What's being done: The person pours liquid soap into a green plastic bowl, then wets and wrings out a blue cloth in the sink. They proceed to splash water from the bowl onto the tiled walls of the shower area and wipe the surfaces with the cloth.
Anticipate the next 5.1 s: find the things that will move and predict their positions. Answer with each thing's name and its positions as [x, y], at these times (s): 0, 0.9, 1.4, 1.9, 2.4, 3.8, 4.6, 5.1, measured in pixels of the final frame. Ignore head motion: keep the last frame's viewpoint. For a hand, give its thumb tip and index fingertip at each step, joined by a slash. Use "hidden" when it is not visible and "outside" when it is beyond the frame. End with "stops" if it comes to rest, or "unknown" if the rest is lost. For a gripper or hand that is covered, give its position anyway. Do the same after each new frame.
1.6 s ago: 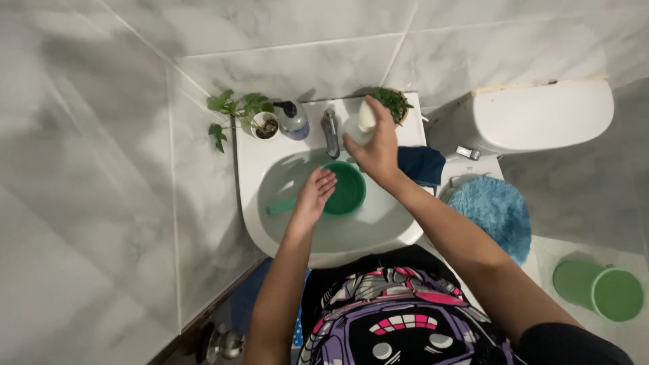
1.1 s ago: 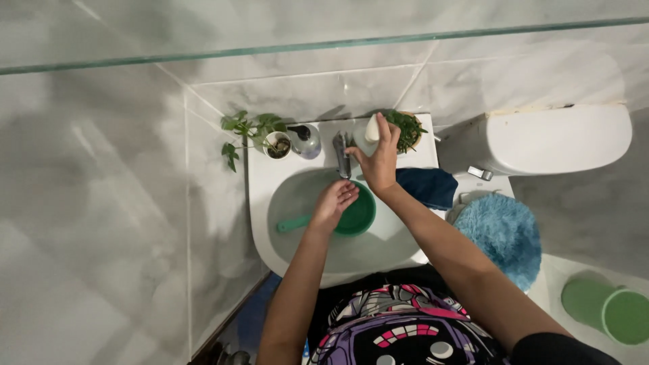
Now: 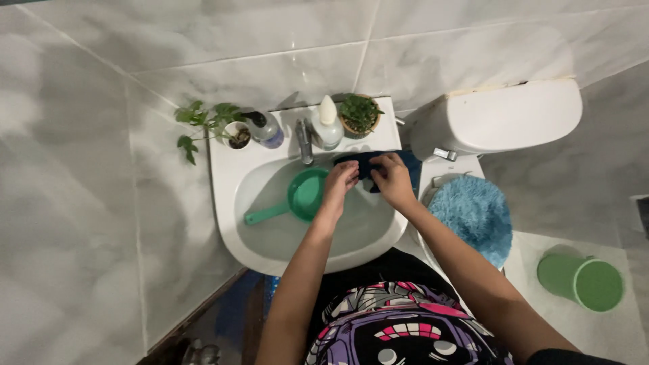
dark blue cloth: [377, 168] [336, 202] [311, 193] [324, 188] [322, 186] [318, 182] [312, 184] [319, 199]
left hand: [356, 166]/[356, 163] [311, 179]/[308, 182] [304, 195]/[291, 181] [318, 206]/[318, 181] [320, 199]/[319, 181] [309, 182]/[310, 169] [298, 161]/[301, 171] [314, 170]/[321, 180]
right hand: [373, 174]/[372, 162] [341, 187]/[335, 182] [327, 194]/[323, 183] [327, 208]/[326, 212] [329, 195]/[326, 196] [313, 183]/[320, 182] [315, 199]/[314, 184] [319, 163]/[324, 178]

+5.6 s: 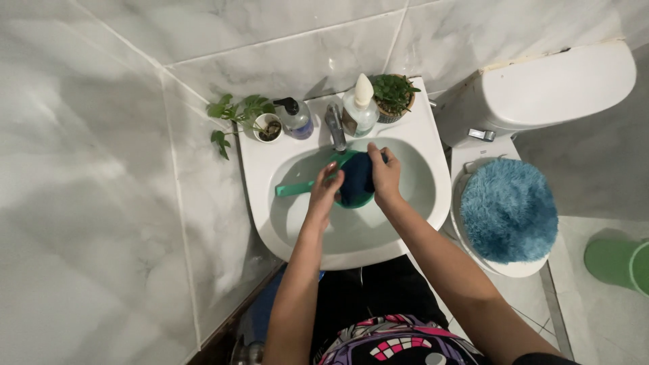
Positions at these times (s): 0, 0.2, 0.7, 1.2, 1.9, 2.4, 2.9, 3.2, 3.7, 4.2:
green plastic bowl with handle: [351, 180] [351, 180] [351, 180] [351, 180] [351, 180] [351, 180] [348, 179] [348, 182] [345, 212] [350, 327]
dark blue cloth: [356, 177] [353, 181] [355, 183] [348, 173] [355, 179] [356, 180] [366, 188] [373, 190] [379, 204] [372, 289]
left hand: [344, 167]/[335, 161] [330, 160]/[358, 170] [372, 164]/[362, 148] [348, 141]/[353, 161] [346, 164]/[333, 166] [324, 163]/[321, 159] [334, 184]/[320, 177] [331, 196]/[321, 199] [343, 240]/[342, 245] [400, 342]/[391, 337]
right hand: [369, 144]/[370, 159] [358, 149]/[358, 160] [342, 203]/[343, 185] [338, 197]/[346, 184] [371, 163]/[378, 156] [355, 178]/[361, 174] [363, 174]/[371, 176] [370, 175]/[379, 176] [372, 188]/[378, 184] [351, 279]/[350, 267]

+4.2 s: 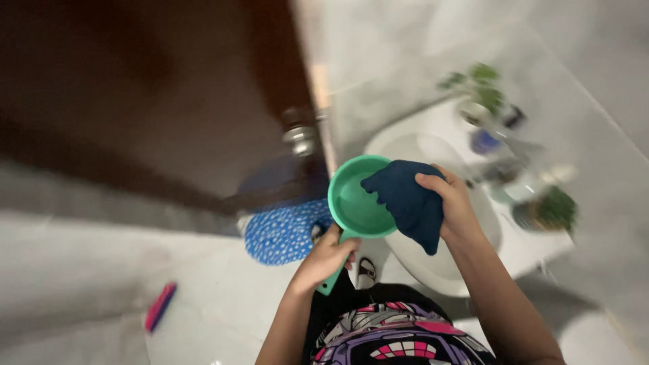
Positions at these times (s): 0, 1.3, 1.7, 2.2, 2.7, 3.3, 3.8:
green plastic bowl with handle: [365, 196] outside outside outside outside outside outside
dark blue cloth: [410, 200] [43, 308] [16, 315] [22, 340] [8, 341] outside outside
left hand: [361, 241]/[355, 238] [97, 355]/[108, 351] [76, 346]/[93, 344] [87, 358]/[104, 357] [81, 359]/[106, 359] outside outside
right hand: [417, 178]/[424, 177] [45, 309]/[38, 298] [28, 315]/[6, 306] [30, 332]/[10, 326] [13, 336]/outside outside outside

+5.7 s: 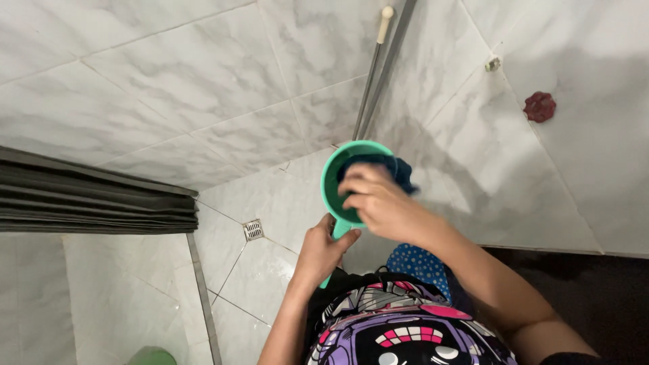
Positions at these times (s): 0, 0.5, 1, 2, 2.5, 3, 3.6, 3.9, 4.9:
green plastic bowl with handle: [360, 184] [351, 185] [299, 172] [309, 111] [313, 83] [316, 75] [306, 75] [300, 61] [305, 83]
dark blue cloth: [382, 173] [364, 175] [315, 159] [321, 102] [321, 81] [320, 89] [307, 74] [292, 93] [305, 113]
left hand: [360, 236]/[345, 234] [353, 237]/[335, 230] [308, 209]/[304, 218] [321, 147]/[311, 156] [329, 114]/[325, 123] [335, 109]/[329, 118] [337, 100]/[326, 120] [299, 95]/[332, 127] [311, 111]/[333, 146]
right hand: [362, 206]/[346, 209] [339, 199]/[343, 205] [294, 165]/[290, 168] [305, 145]/[311, 150] outside [329, 102]/[308, 77] [302, 58]/[289, 48] [292, 75]/[284, 77] [303, 90]/[302, 101]

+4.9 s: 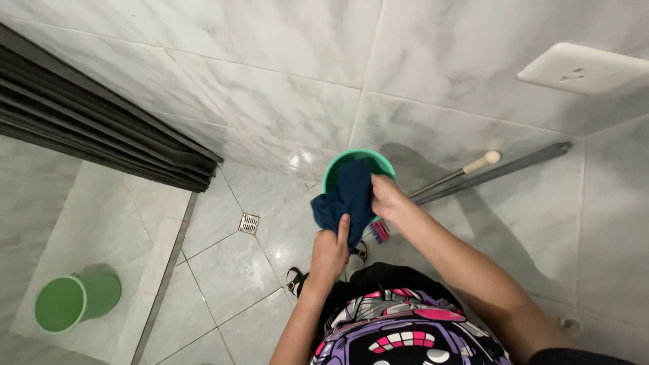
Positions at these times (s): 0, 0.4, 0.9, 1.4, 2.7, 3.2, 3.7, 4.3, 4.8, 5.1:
green plastic bowl with handle: [359, 184] [359, 181] [382, 185] [362, 181] [226, 143] [213, 137] [206, 130] [209, 142] [159, 232] [127, 355]
dark blue cloth: [344, 201] [336, 204] [341, 206] [327, 202] [198, 168] [179, 151] [176, 148] [168, 164] [153, 283] outside
left hand: [346, 217]/[346, 261] [367, 225]/[345, 255] [370, 223]/[361, 224] [347, 205]/[358, 239] [215, 170]/[229, 191] [192, 167]/[197, 190] [191, 154]/[202, 184] [185, 169]/[195, 200] [168, 276]/[197, 275] outside
right hand: [358, 170]/[351, 176] [330, 183]/[333, 177] [364, 188]/[366, 194] [416, 93]/[399, 83] [268, 72]/[260, 69] [254, 146]/[265, 138] [244, 85]/[238, 76] [221, 167]/[219, 168] [209, 246]/[203, 250] [185, 330]/[186, 338]

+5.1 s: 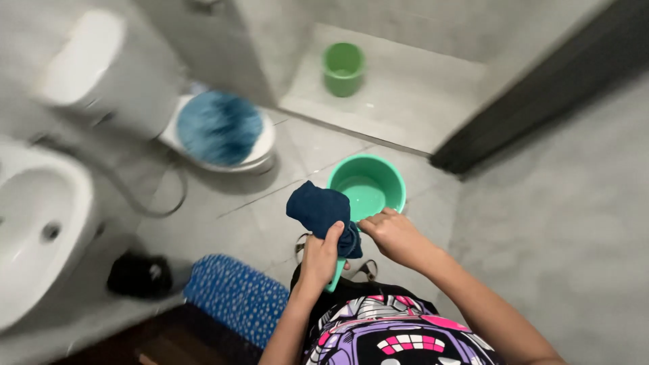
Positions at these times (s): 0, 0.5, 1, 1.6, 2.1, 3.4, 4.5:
green plastic bowl with handle: [366, 191] [181, 188] [36, 206] [38, 223] [20, 232] stops
dark blue cloth: [322, 214] [132, 230] outside outside outside outside [10, 236]
left hand: [341, 223]/[349, 243] [152, 229]/[179, 248] [1, 238]/[52, 259] outside/[23, 254] outside/[9, 270] outside [16, 243]/[2, 253]
right hand: [373, 229]/[365, 230] [198, 215]/[194, 222] [58, 224]/[61, 227] [91, 234]/[94, 231] [10, 237]/[9, 236] outside [3, 220]/[14, 219]

